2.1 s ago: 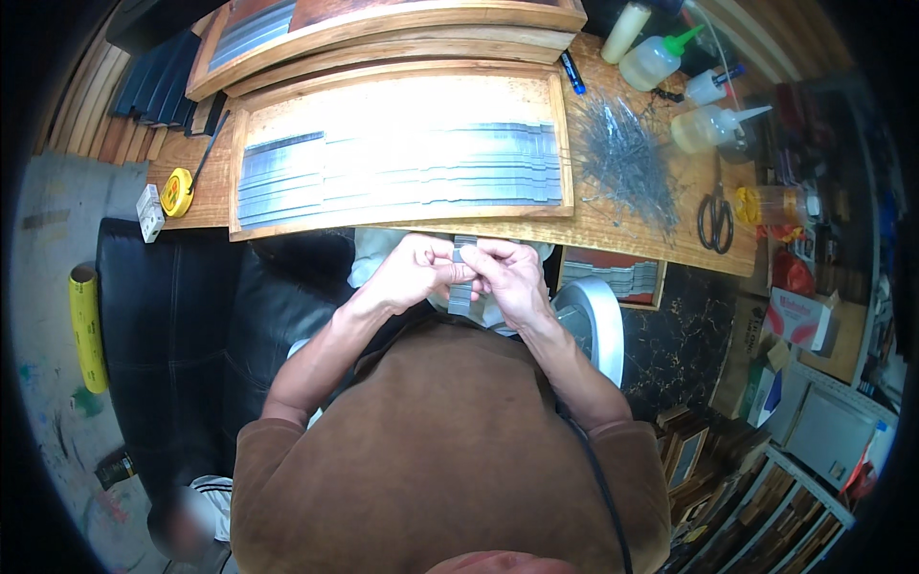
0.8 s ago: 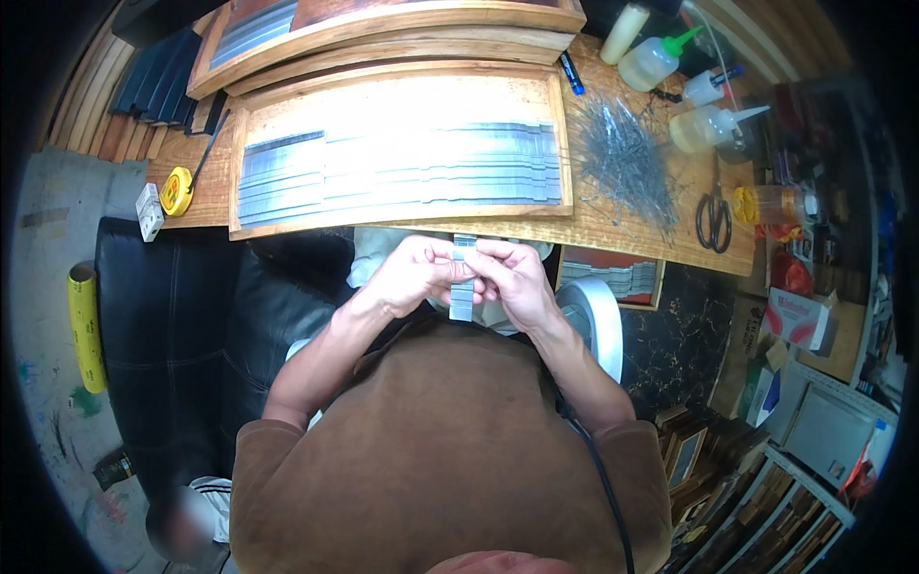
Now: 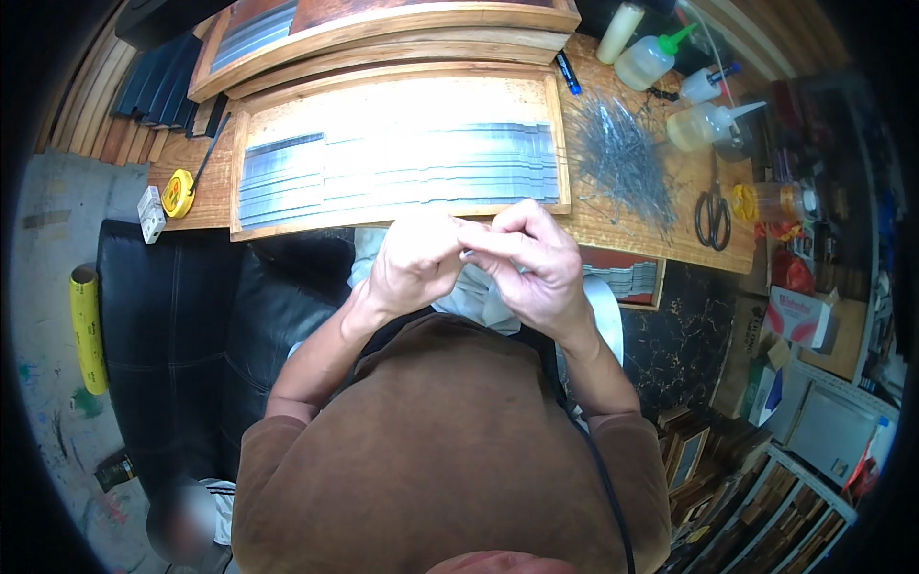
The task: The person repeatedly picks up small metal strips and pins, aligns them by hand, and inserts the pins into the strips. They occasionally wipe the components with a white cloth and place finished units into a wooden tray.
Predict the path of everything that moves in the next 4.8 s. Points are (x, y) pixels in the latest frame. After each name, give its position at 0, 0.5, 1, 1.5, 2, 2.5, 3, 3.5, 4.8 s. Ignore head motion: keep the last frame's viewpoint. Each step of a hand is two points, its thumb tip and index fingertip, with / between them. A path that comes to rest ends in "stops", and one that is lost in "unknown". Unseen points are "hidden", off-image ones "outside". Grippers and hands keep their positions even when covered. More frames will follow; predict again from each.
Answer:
bundle of thin metal strips: (465, 253) (462, 264) (447, 296) (442, 303) (442, 302) (434, 303) (431, 304) (417, 278) (400, 244)
left hand: (464, 249)/(491, 236) (474, 269)/(472, 274) (454, 303)/(460, 293) (452, 310)/(460, 298) (453, 312)/(459, 302) (452, 309)/(455, 305) (449, 308)/(454, 303) (425, 282)/(434, 276) (418, 249)/(423, 243)
right hand: (472, 259)/(462, 233) (467, 262)/(464, 254) (452, 299)/(442, 284) (447, 306)/(441, 293) (446, 311)/(438, 296) (436, 307)/(433, 293) (433, 310)/(430, 295) (419, 283)/(414, 265) (406, 254)/(400, 231)

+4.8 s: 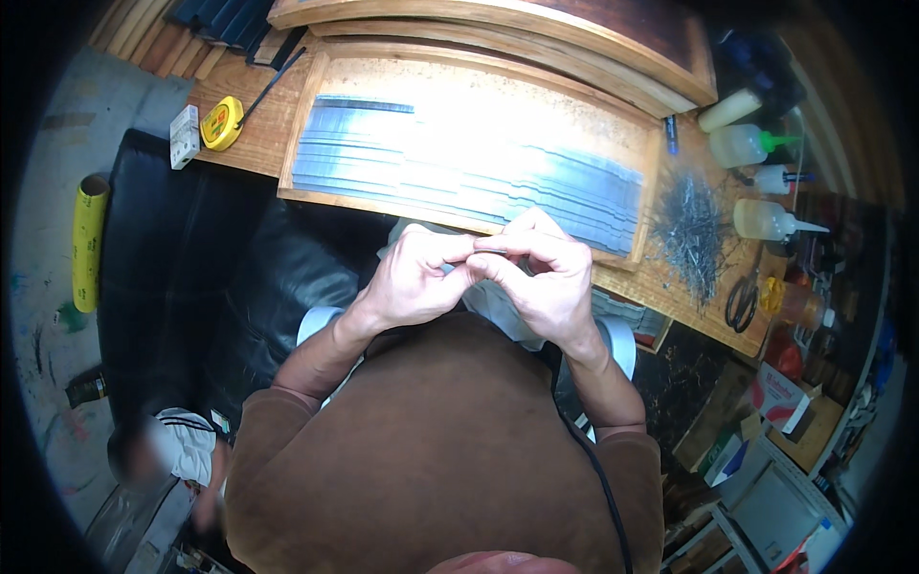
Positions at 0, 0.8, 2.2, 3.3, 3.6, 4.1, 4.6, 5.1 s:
bundle of thin metal strips: (472, 254) (473, 264) (486, 271) (498, 287) (474, 293) (513, 292) (516, 290) (504, 322)
left hand: (488, 264)/(493, 258) (483, 275)/(493, 257) (500, 286)/(507, 270) (509, 313)/(510, 312) (485, 286)/(492, 281) (526, 294)/(527, 290) (529, 290)/(534, 286) (513, 344)/(523, 330)
right hand: (476, 267)/(478, 242) (478, 272)/(483, 258) (501, 273)/(503, 271) (504, 292)/(503, 283) (492, 346)/(504, 327) (488, 335)/(486, 321) (490, 330)/(493, 319) (501, 345)/(501, 341)

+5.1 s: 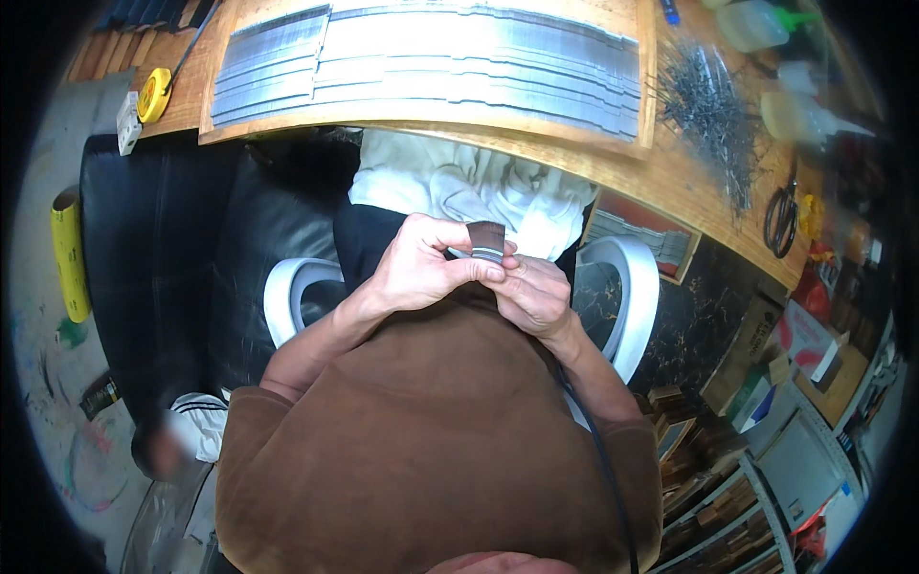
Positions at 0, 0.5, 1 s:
left hand: (499, 272)/(510, 253) (499, 276)/(510, 265) (487, 260)/(493, 241)
right hand: (489, 275)/(486, 270) (491, 273)/(490, 270) (504, 266)/(508, 255)

